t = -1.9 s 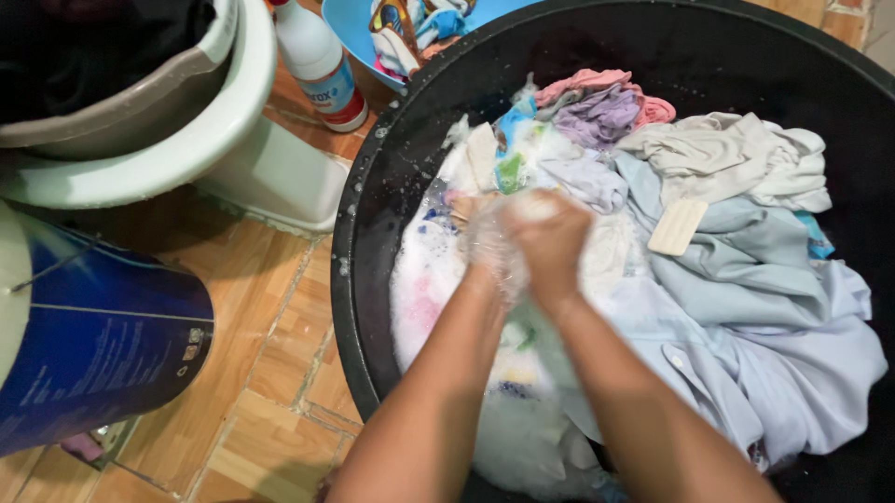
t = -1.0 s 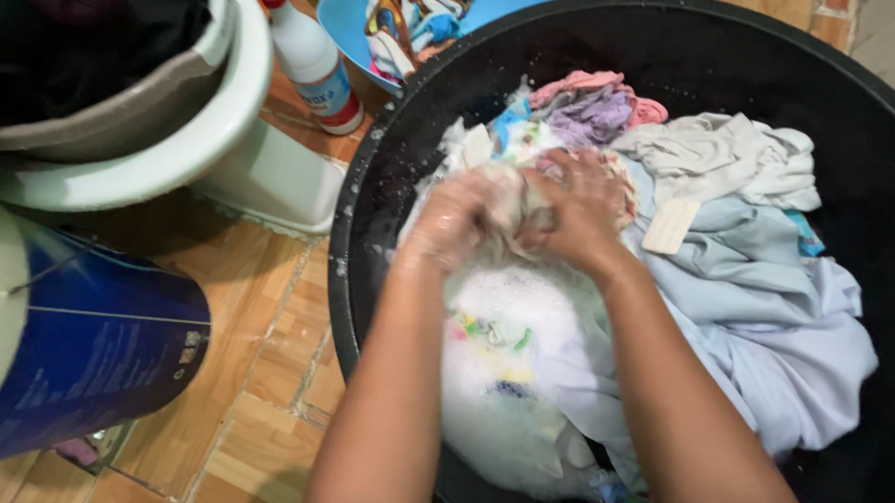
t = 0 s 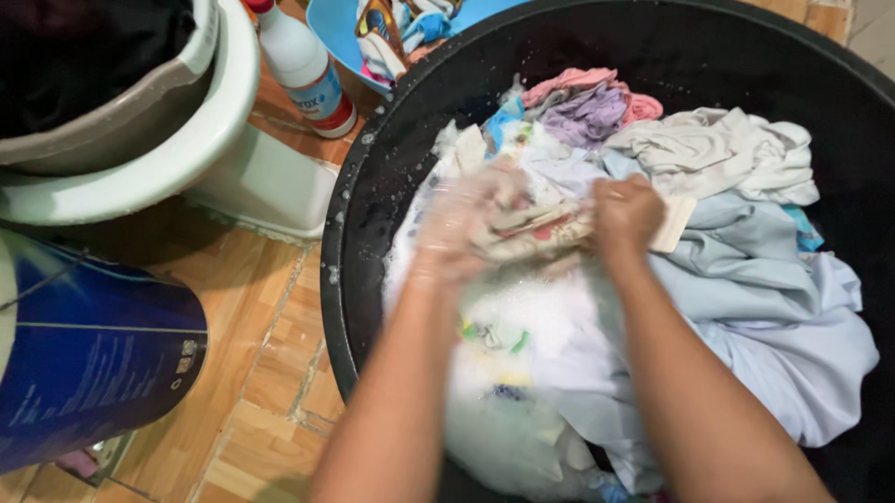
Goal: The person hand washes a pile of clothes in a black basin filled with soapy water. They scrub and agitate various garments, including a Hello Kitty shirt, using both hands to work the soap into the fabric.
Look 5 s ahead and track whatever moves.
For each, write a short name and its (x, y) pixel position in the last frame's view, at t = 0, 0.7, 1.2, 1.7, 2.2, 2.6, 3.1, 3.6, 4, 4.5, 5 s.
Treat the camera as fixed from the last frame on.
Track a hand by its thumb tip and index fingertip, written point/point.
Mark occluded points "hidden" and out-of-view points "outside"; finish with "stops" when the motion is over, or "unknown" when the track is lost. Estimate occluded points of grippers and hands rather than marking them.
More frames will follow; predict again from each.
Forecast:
cream and pink Hello Kitty garment: (538, 232) (504, 204) (529, 248) (509, 232) (520, 245) (555, 246) (504, 227) (484, 236) (535, 249) (477, 247) (501, 237)
left hand: (500, 182)/(500, 182) (444, 217)/(461, 171) (450, 226)/(456, 233) (455, 167)/(464, 162) (510, 214)/(528, 215) (534, 204)/(536, 197) (435, 167)/(452, 159) (506, 198)/(514, 210) (565, 179)/(566, 181) (497, 185)/(519, 184) (498, 247)/(483, 238)
right hand: (597, 186)/(602, 201) (639, 184)/(637, 200) (620, 186)/(619, 173) (540, 238)/(557, 202) (513, 211)/(514, 218) (573, 166)/(586, 179) (521, 223)/(525, 178) (490, 222)/(491, 224) (512, 254)/(532, 207) (478, 221)/(475, 214) (503, 249)/(509, 216)

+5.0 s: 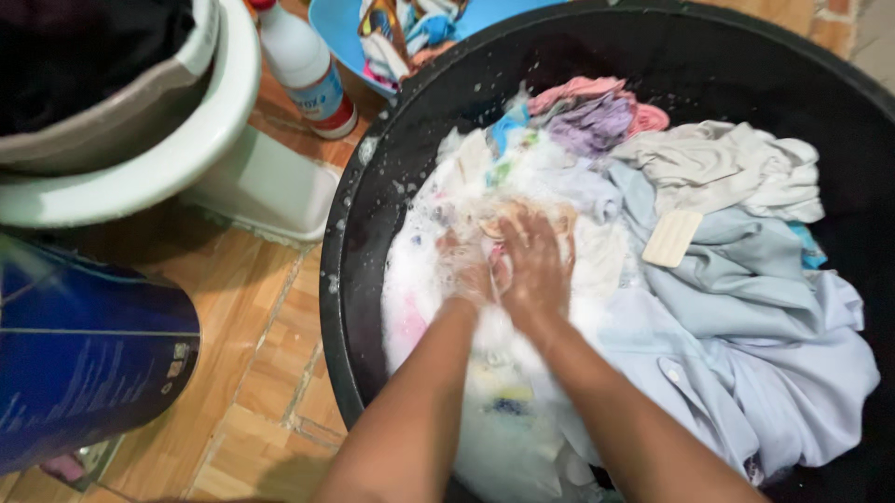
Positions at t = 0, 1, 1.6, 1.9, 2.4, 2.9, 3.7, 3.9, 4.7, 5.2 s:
cream and pink Hello Kitty garment: (501, 240) (479, 173) (510, 258) (475, 229) (530, 220) (522, 248) (491, 256) (503, 247) (497, 273) (468, 206)
left hand: (497, 249)/(481, 239) (424, 109)/(431, 33) (471, 203)/(455, 206) (501, 275)/(493, 251) (543, 274)/(521, 224) (449, 251)/(439, 238) (492, 224)/(511, 225) (480, 210)/(510, 214) (481, 266)/(479, 249) (434, 98)/(438, 85)
right hand: (503, 254)/(509, 220) (516, 264)/(517, 237) (550, 226)/(558, 228) (518, 271)/(522, 267) (558, 169)/(552, 187) (602, 185)/(606, 179) (494, 239)/(505, 226) (493, 240)/(507, 227) (510, 273)/(509, 250) (522, 234)/(514, 230)

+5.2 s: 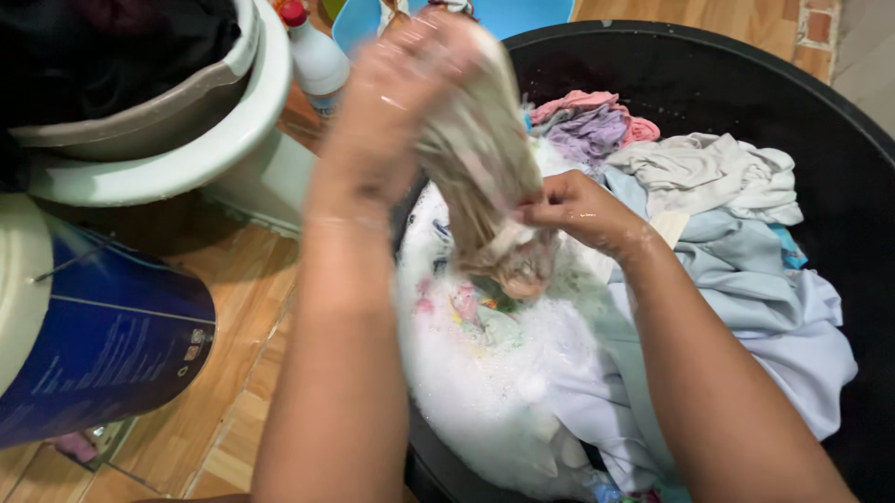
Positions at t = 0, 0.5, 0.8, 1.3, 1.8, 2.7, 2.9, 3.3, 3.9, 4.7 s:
cream and pink Hello Kitty garment: (487, 175) (492, 186) (490, 225) (523, 216) (500, 212) (540, 214) (524, 194) (521, 183) (535, 198) (535, 210)
cream laundry soap bar: (667, 229) (667, 229) (667, 229) (667, 229) (627, 220) (569, 208) hidden hidden hidden hidden
left hand: (472, 66)/(475, 58) (442, 164)/(438, 169) (484, 260)/(479, 227) (474, 225)/(465, 198) (473, 134)/(492, 136) (536, 192)/(553, 188) (532, 191)/(546, 190) (520, 186)/(538, 186) (506, 169)/(536, 167) (509, 154)/(545, 175)
right hand: (530, 211)/(522, 209) (600, 118)/(579, 119) (514, 264)/(522, 250) (563, 168)/(547, 170) (628, 241)/(641, 214) (558, 189)/(537, 175) (535, 204)/(514, 194) (534, 205)/(516, 192) (582, 193)/(559, 183) (589, 192)/(605, 159)

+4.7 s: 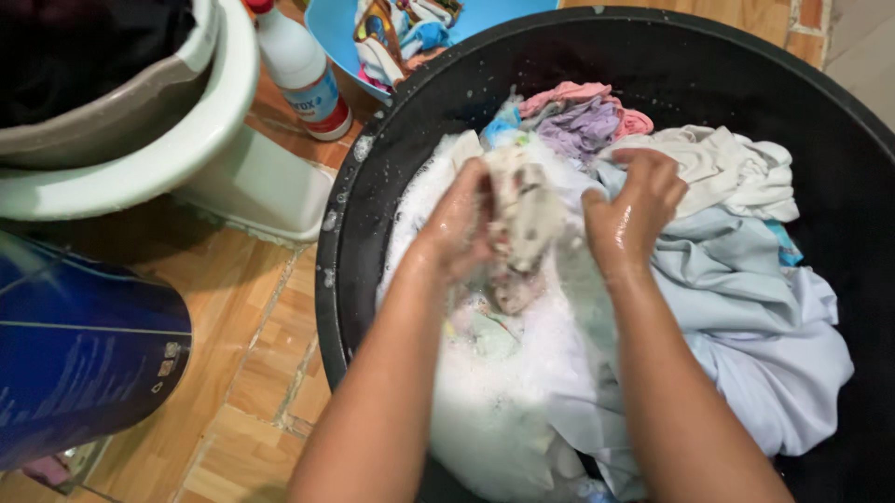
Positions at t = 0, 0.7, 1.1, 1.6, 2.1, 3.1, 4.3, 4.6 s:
cream and pink Hello Kitty garment: (519, 224) (480, 254) (491, 255) (492, 209) (516, 246) (503, 240) (501, 227) (483, 235)
left hand: (488, 166)/(527, 186) (492, 207)/(513, 205) (513, 217)/(517, 215) (432, 156)/(453, 155) (502, 218)/(519, 222) (479, 215)/(483, 224) (440, 183)/(438, 156) (484, 201)/(494, 196)
right hand: (575, 200)/(590, 165) (478, 217)/(488, 236) (514, 213)/(524, 221) (543, 226)/(542, 217) (517, 208)/(516, 214) (571, 215)/(570, 218) (585, 206)/(554, 190) (523, 222)/(509, 222)

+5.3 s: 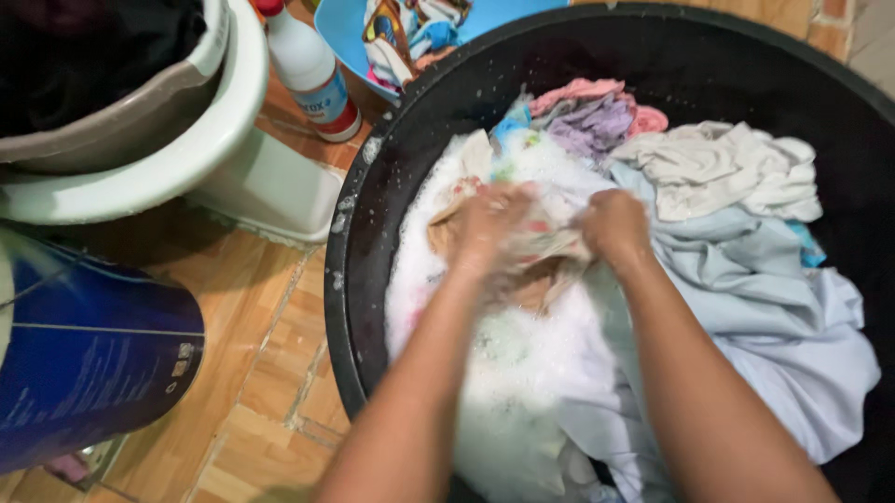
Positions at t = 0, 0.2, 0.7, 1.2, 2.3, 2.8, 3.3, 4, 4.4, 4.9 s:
cream and pink Hello Kitty garment: (529, 249) (532, 228) (499, 228) (489, 254) (531, 224) (505, 214) (491, 219) (506, 183) (464, 222) (505, 254)
left hand: (534, 200)/(525, 203) (558, 197)/(547, 152) (461, 175)/(489, 175) (520, 206)/(533, 208) (503, 230)/(513, 233) (485, 226)/(473, 225) (490, 269)/(480, 271) (432, 199)/(459, 189) (449, 196)/(486, 179) (483, 231)/(456, 210)
right hand: (569, 216)/(581, 208) (535, 242)/(539, 193) (510, 209)/(496, 200) (521, 217)/(529, 221) (502, 235)/(519, 219) (514, 239)/(531, 192) (510, 284)/(510, 257) (516, 141)/(508, 133) (426, 256)/(453, 202) (548, 225)/(551, 195)

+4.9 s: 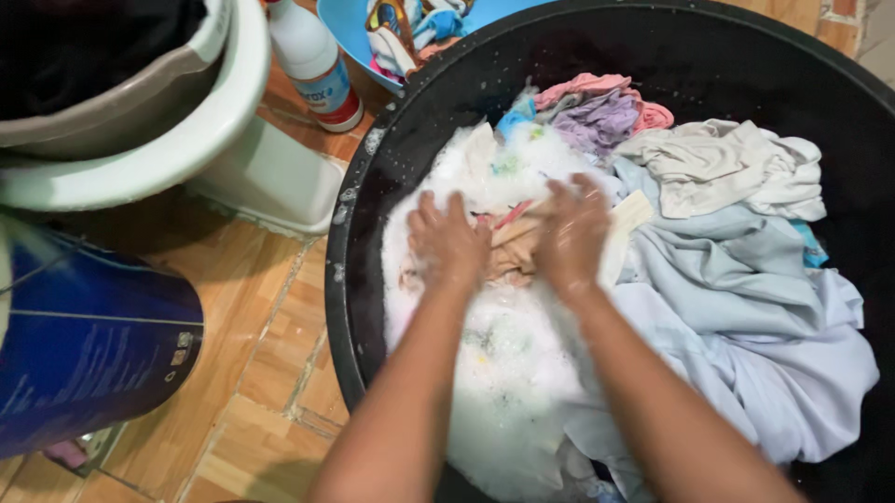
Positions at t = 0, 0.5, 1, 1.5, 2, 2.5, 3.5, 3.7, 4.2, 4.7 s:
cream and pink Hello Kitty garment: (509, 245) (508, 218) (508, 180) (464, 225) (508, 221) (513, 234) (455, 243) (537, 241) (504, 213) (494, 232)
left hand: (488, 221)/(462, 201) (507, 264)/(490, 263) (440, 187)/(476, 196) (475, 179)/(518, 183) (493, 236)/(464, 202) (512, 293)/(498, 284) (468, 197)/(502, 188) (527, 194)/(516, 199) (513, 266)/(495, 230) (507, 263)/(493, 257)
right hand: (552, 216)/(556, 186) (508, 287)/(505, 269) (543, 124)/(525, 132) (454, 225)/(466, 200) (546, 223)/(550, 210) (505, 280)/(513, 247) (442, 242)/(457, 210) (541, 182)/(556, 176) (508, 257)/(515, 215) (523, 284)/(523, 241)

